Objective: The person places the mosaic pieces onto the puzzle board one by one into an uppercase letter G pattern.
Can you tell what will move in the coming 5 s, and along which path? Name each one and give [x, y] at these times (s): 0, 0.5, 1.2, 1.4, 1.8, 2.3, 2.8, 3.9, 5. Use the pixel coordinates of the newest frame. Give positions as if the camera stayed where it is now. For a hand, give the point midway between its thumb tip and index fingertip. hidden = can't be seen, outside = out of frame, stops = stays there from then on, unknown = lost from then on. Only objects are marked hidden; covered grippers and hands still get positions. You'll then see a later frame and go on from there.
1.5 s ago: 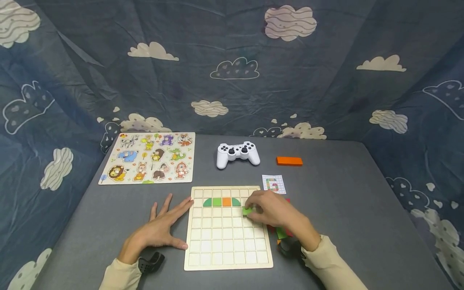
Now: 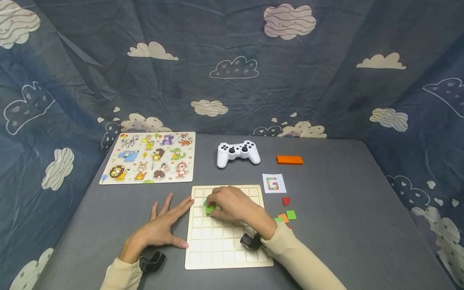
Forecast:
right hand: [216, 210] [217, 211] [216, 212] [215, 213] [216, 213] [223, 211] [252, 213] [288, 216] [288, 217]

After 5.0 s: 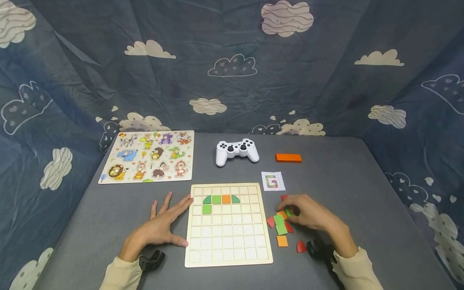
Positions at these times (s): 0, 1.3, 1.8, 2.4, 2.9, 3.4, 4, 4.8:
orange square tile: [283, 214] [266, 206] [248, 213] [225, 218] [209, 219] stops
right hand: [287, 215] [271, 208] [253, 213] [232, 216] [216, 217] stops

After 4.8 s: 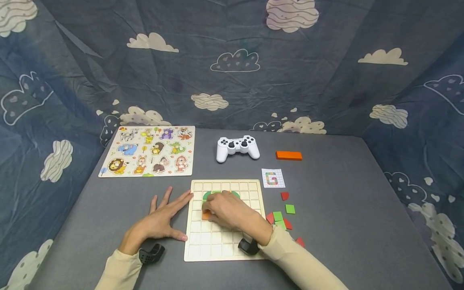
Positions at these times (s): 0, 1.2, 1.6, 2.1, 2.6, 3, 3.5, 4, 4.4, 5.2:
light green square tile: [290, 209] [290, 209] [290, 209] [290, 209] [290, 209] [290, 209] [290, 208] [290, 207] [289, 207] [264, 208]
right hand: [213, 215] [245, 214] [260, 209] [278, 205] [294, 204] [296, 207] [294, 209] [294, 209] [293, 208] [269, 209]

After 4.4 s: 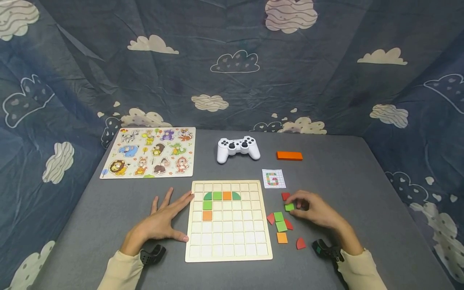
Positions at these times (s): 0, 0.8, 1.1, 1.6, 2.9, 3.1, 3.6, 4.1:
light green square tile: [289, 207] [264, 208] [257, 211] [240, 217] [207, 227] stops
right hand: [294, 208] [269, 210] [262, 212] [245, 218] [213, 228] stops

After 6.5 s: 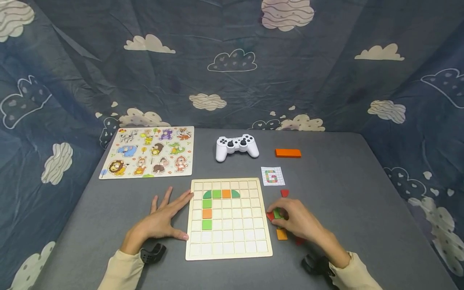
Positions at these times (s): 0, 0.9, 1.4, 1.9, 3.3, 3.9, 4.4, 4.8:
red quarter-circle tile: [270, 216] [271, 216] [270, 213] [260, 215] [226, 223] [215, 226] [211, 232] [210, 234]
right hand: [276, 217] [277, 216] [276, 212] [267, 215] [231, 220] [219, 222] [217, 227] [216, 230]

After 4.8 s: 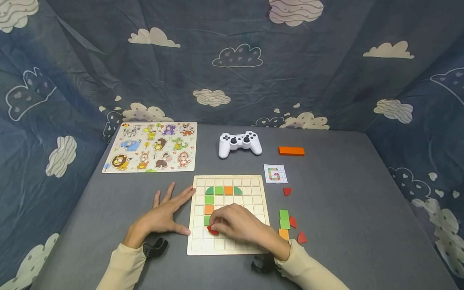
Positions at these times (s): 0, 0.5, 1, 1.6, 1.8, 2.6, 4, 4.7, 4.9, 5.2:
right hand: [218, 226] [215, 230] [216, 229] [218, 232] [217, 233] [218, 232] [270, 213] [288, 213] stops

